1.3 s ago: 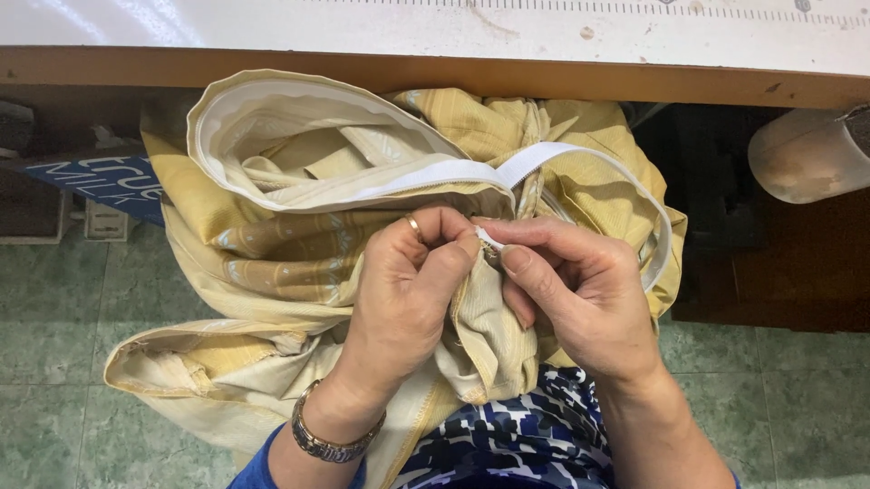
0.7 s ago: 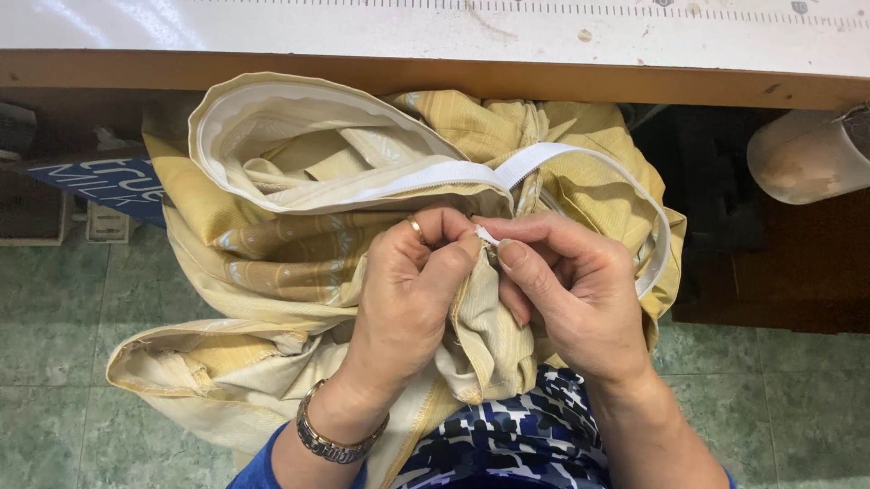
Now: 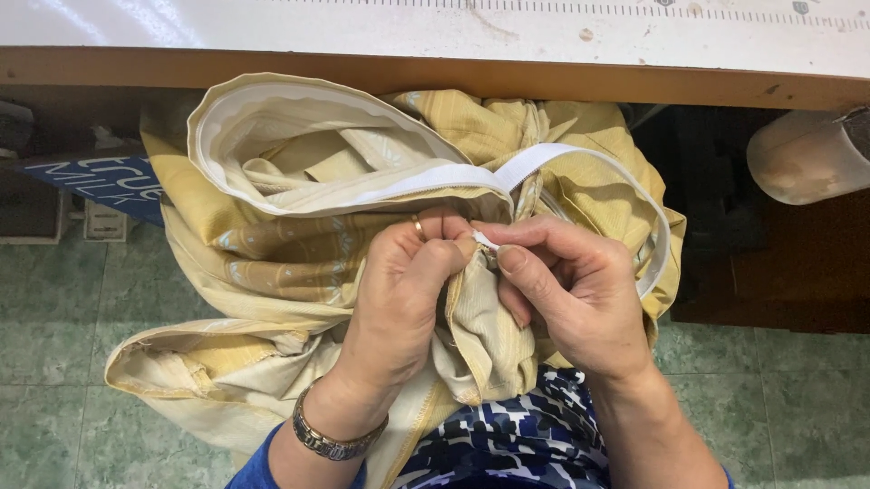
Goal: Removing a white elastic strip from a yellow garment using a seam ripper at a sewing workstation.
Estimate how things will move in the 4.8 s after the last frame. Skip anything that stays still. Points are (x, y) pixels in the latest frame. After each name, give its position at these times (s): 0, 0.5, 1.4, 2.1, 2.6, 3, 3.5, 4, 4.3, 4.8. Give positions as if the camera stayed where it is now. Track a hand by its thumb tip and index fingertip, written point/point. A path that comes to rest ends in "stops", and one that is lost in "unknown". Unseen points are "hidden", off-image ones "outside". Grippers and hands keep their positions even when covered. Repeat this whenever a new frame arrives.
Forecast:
right hand: (505, 253)/(481, 233) (499, 248)/(477, 231) (502, 250)/(479, 230) (509, 252)/(486, 235) (497, 252)/(482, 240) (493, 243)/(495, 264) (488, 240)/(493, 268) (509, 249)/(478, 248) (509, 255)/(477, 244) (505, 258)/(478, 241)

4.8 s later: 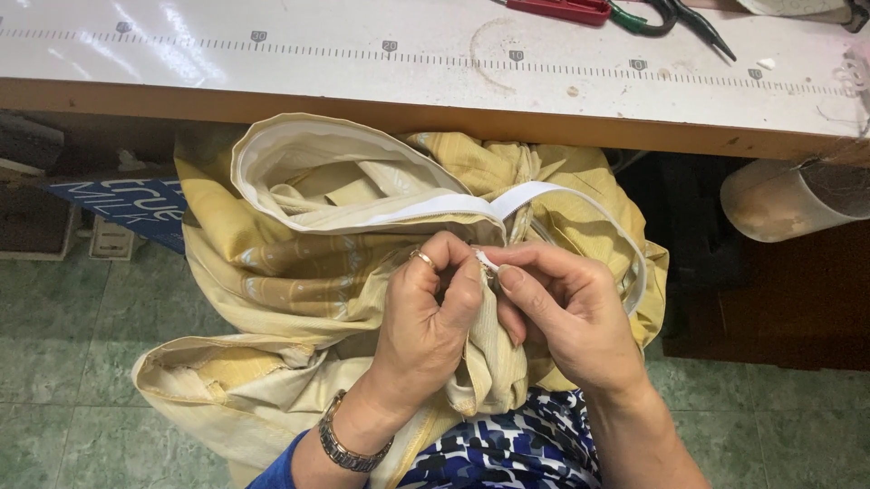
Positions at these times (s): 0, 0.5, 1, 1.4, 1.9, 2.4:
blue and white seam ripper: hidden hidden hidden (554, 273) (551, 320) (550, 330)
left hand: (476, 261)/(470, 291) (483, 266)/(476, 290) (477, 262)/(475, 282) (473, 267)/(466, 285) (484, 268)/(473, 273) (488, 274)/(477, 278)
right hand: (501, 275)/(478, 260) (492, 267)/(490, 285) (508, 256)/(473, 261) (500, 248)/(506, 257) (534, 253)/(512, 219) (510, 275)/(483, 250)

